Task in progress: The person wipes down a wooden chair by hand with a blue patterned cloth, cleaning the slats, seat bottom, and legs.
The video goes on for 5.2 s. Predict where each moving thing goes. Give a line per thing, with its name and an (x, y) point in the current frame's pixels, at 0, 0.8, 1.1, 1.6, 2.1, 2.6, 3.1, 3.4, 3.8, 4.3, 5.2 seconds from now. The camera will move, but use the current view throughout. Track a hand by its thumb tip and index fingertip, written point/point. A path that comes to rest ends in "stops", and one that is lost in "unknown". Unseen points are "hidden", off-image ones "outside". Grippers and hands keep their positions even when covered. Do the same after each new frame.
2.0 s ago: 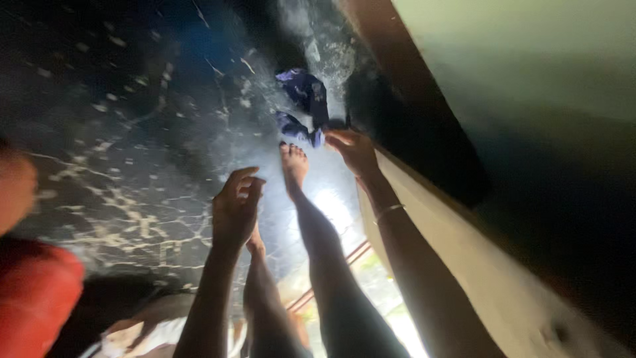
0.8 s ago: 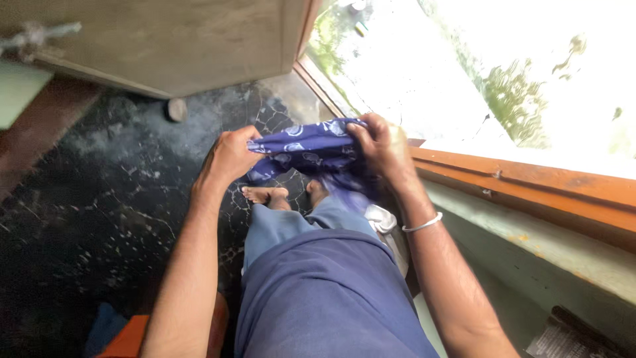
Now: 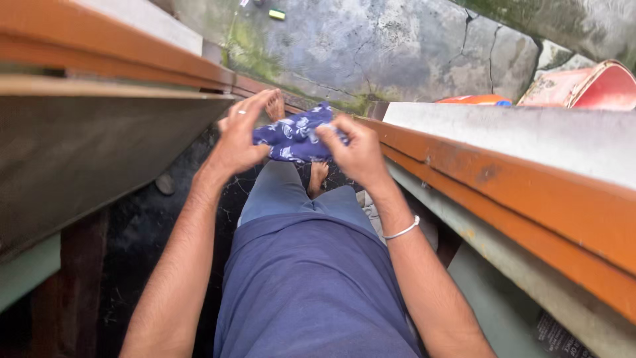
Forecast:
blue floral-patterned cloth: (296, 137) outside outside outside outside outside hidden hidden hidden hidden hidden
left hand: (263, 148)/(273, 93) outside outside outside outside outside unknown
right hand: (320, 131)/(324, 137) outside outside outside unknown

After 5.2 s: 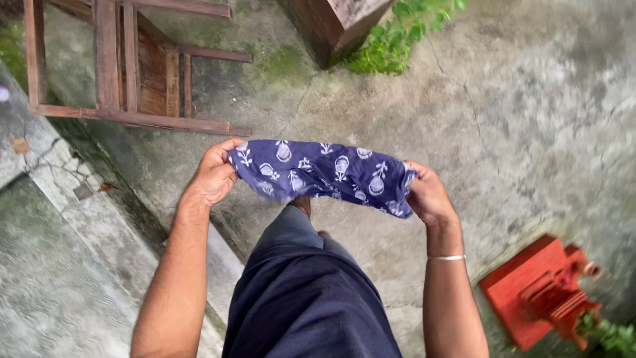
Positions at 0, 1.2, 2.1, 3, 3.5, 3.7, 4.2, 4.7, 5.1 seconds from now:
blue floral-patterned cloth: (323, 174) (223, 39) (189, 87) (162, 116) (168, 116) (210, 120) (215, 119) (180, 116) (243, 104)
left hand: (249, 161)/(253, 149) (215, 51)/(213, 46) (165, 142)/(175, 139) (170, 120)/(164, 126) (188, 122)/(174, 123) (163, 130)/(158, 119) (139, 130)/(139, 117) (138, 140)/(136, 127) (159, 139)/(162, 133)
right hand: (397, 178)/(394, 172) (240, 37)/(227, 29) (189, 75)/(186, 71) (172, 123)/(161, 120) (185, 118)/(171, 118) (224, 127)/(213, 126) (210, 114)/(212, 118) (179, 115)/(176, 117) (239, 98)/(237, 99)

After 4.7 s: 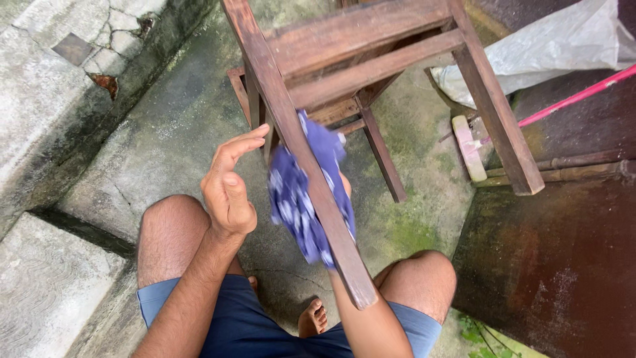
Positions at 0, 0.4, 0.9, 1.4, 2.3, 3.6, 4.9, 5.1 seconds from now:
blue floral-patterned cloth: (308, 189) (398, 295) (286, 72) (346, 44) (489, 81) (455, 60) (406, 59) (386, 51)
left hand: (231, 174)/(261, 141) (260, 218)/(279, 208) (365, 216)/(336, 220) (364, 217)/(345, 217) (387, 187)/(356, 197) (398, 195)/(365, 204) (395, 192)/(364, 200) (402, 189)/(370, 197)
right hand: (311, 189)/(301, 180) (407, 287)/(397, 276) (301, 101)/(280, 73) (330, 74)/(333, 53) (493, 62)/(498, 62) (430, 79)/(451, 51) (453, 61)/(439, 36) (421, 51)/(414, 30)

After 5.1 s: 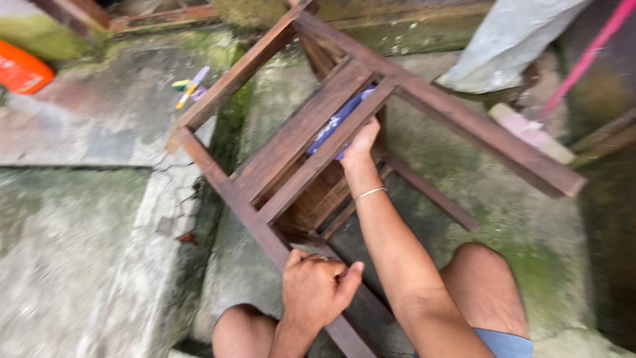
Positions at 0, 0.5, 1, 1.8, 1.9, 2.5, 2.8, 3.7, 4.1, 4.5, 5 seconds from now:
blue floral-patterned cloth: (340, 121) (272, 205) (281, 219) (279, 214) (280, 215) (287, 218) (326, 205) (361, 97) (293, 173) (362, 98) (342, 146)
left hand: (362, 266)/(341, 282) (363, 264)/(340, 286) (365, 261)/(344, 283) (365, 262)/(343, 283) (363, 262)/(340, 283) (350, 266)/(329, 290) (345, 268)/(328, 287) (336, 276)/(322, 291) (335, 276)/(322, 287) (338, 270)/(325, 285) (341, 269)/(327, 282)
right hand: (370, 104)/(352, 93) (282, 188)/(277, 183) (279, 219)/(277, 218) (283, 225)/(273, 208) (283, 227)/(273, 211) (287, 225)/(278, 208) (333, 205)/(324, 180) (338, 117)/(336, 119) (278, 202)/(272, 195) (350, 119)/(345, 115) (352, 156)/(342, 140)

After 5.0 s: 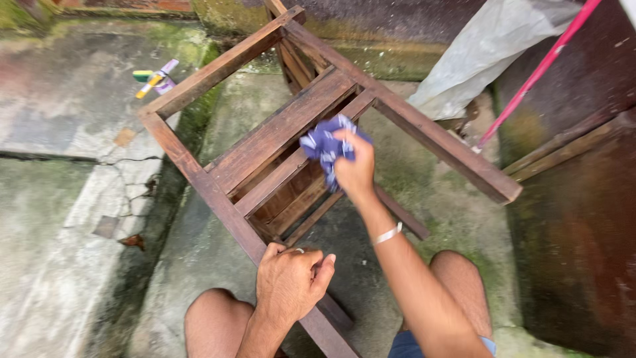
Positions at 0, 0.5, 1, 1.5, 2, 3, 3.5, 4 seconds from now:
blue floral-patterned cloth: (331, 147) (331, 146) (269, 189) (273, 215) (276, 227) (311, 224) (302, 221) (316, 153)
left hand: (333, 259)/(316, 273) (302, 219)/(281, 179) (305, 214)/(284, 173) (306, 209)/(284, 173) (306, 207)/(284, 173) (300, 208)/(280, 175) (298, 209)/(280, 175) (293, 216)/(274, 181)
right hand: (339, 157)/(332, 141) (338, 124)/(351, 116) (249, 187)/(257, 172) (266, 221)/(264, 215) (274, 238)/(269, 232) (287, 221)/(287, 218) (299, 207)/(301, 202) (319, 132)/(318, 130)

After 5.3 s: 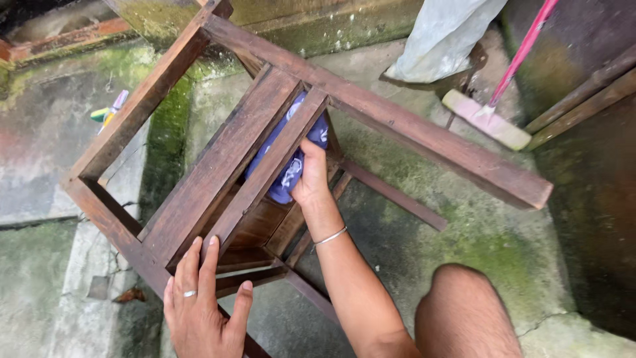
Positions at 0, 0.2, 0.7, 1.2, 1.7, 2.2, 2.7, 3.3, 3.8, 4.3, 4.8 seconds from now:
blue floral-patterned cloth: (286, 154) (272, 227) (310, 132) (324, 120) (327, 119) (228, 277) (320, 143) (289, 175) (305, 162) (311, 146) (312, 149)
left hand: (248, 286)/(212, 243) (246, 288)/(211, 246) (228, 302)/(188, 260) (221, 304)/(184, 262) (226, 306)/(188, 264) outside/(100, 304) (187, 329)/(137, 291) (227, 300)/(186, 265) stops
right hand: (299, 142)/(287, 134) (274, 198)/(278, 193) (324, 124)/(292, 99) (289, 88)/(298, 79) (296, 93)/(307, 67) (170, 272)/(174, 262) (288, 113)/(302, 110) (272, 140)/(276, 131) (274, 118)/(290, 106) (283, 108)/(296, 96) (285, 111)/(297, 104)

